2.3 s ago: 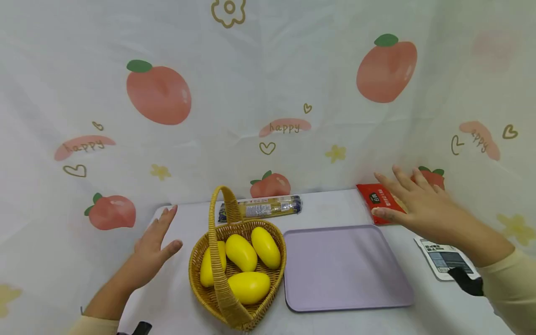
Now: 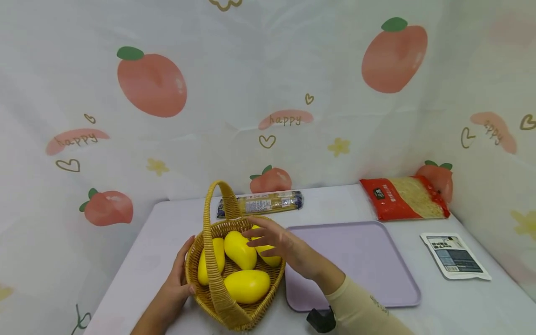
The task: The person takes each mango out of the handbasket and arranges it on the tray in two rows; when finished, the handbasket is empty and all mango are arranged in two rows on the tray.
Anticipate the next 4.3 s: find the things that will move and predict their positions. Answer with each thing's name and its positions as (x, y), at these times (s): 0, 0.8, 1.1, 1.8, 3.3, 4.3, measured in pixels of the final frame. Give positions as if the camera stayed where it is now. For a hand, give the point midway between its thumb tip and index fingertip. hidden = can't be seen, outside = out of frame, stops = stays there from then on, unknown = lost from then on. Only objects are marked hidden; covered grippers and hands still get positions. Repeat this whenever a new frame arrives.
yellow mango: (247, 286) (247, 286) (246, 291) (244, 290) (264, 241) (296, 212)
right hand: (258, 226) (229, 280) (231, 296) (233, 294) (258, 240) (291, 209)

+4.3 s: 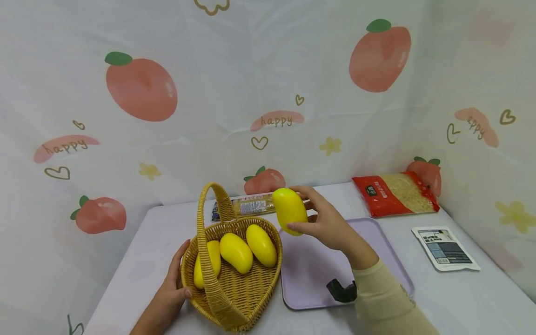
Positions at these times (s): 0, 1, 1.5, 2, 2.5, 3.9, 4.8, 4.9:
yellow mango: (290, 211) (306, 227) (310, 234) (311, 235) (309, 235) (313, 232) stops
right hand: (285, 208) (300, 221) (304, 229) (305, 225) (309, 221) (318, 179) (278, 205) (273, 207)

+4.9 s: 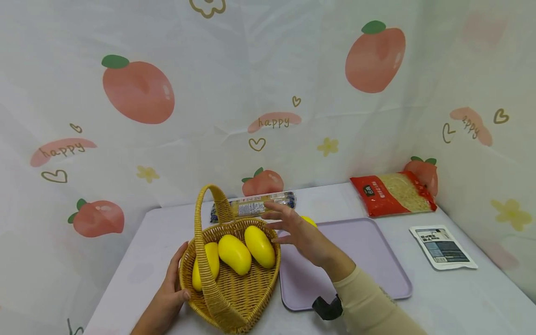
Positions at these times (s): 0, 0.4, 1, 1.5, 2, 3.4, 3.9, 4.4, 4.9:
yellow mango: (260, 247) (260, 247) (253, 243) (243, 251) (240, 253) (270, 243) (291, 243) (308, 236) (325, 220)
right hand: (271, 208) (246, 235) (237, 240) (238, 253) (238, 254) (266, 243) (289, 244) (305, 237) (324, 220)

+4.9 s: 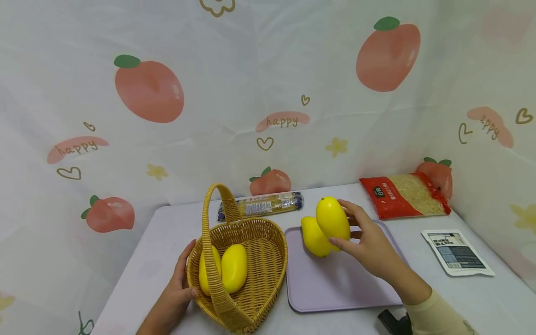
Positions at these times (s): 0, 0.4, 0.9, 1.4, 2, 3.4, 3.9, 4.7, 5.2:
yellow mango: (332, 221) (342, 218) (350, 222) (350, 232) stops
right hand: (332, 222) (341, 215) (349, 220) (349, 229) (348, 228) (358, 206) (360, 200) (326, 221) (303, 240)

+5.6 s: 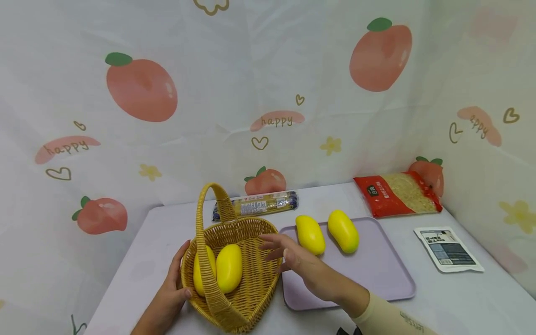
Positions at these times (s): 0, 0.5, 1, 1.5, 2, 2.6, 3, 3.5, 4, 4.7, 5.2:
yellow mango: (229, 268) (229, 268) (229, 266) (234, 275) (235, 274) (233, 263) (242, 266) (256, 274) (279, 282) (307, 284) (317, 280)
right hand: (268, 242) (241, 230) (224, 234) (219, 267) (220, 271) (222, 259) (230, 258) (245, 265) (269, 274) (299, 276) (309, 274)

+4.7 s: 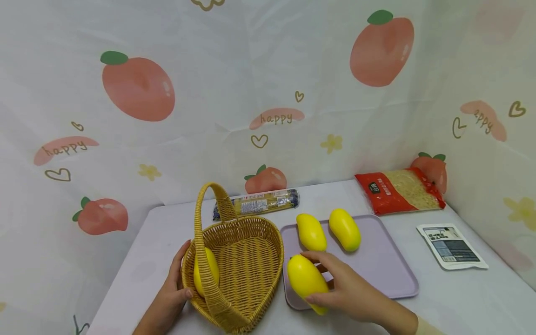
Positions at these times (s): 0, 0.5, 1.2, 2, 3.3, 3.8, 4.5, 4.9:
yellow mango: (308, 284) (318, 279) stops
right hand: (300, 276) (310, 273) (312, 271) (314, 269) (315, 260) (314, 251) (295, 238) (274, 237)

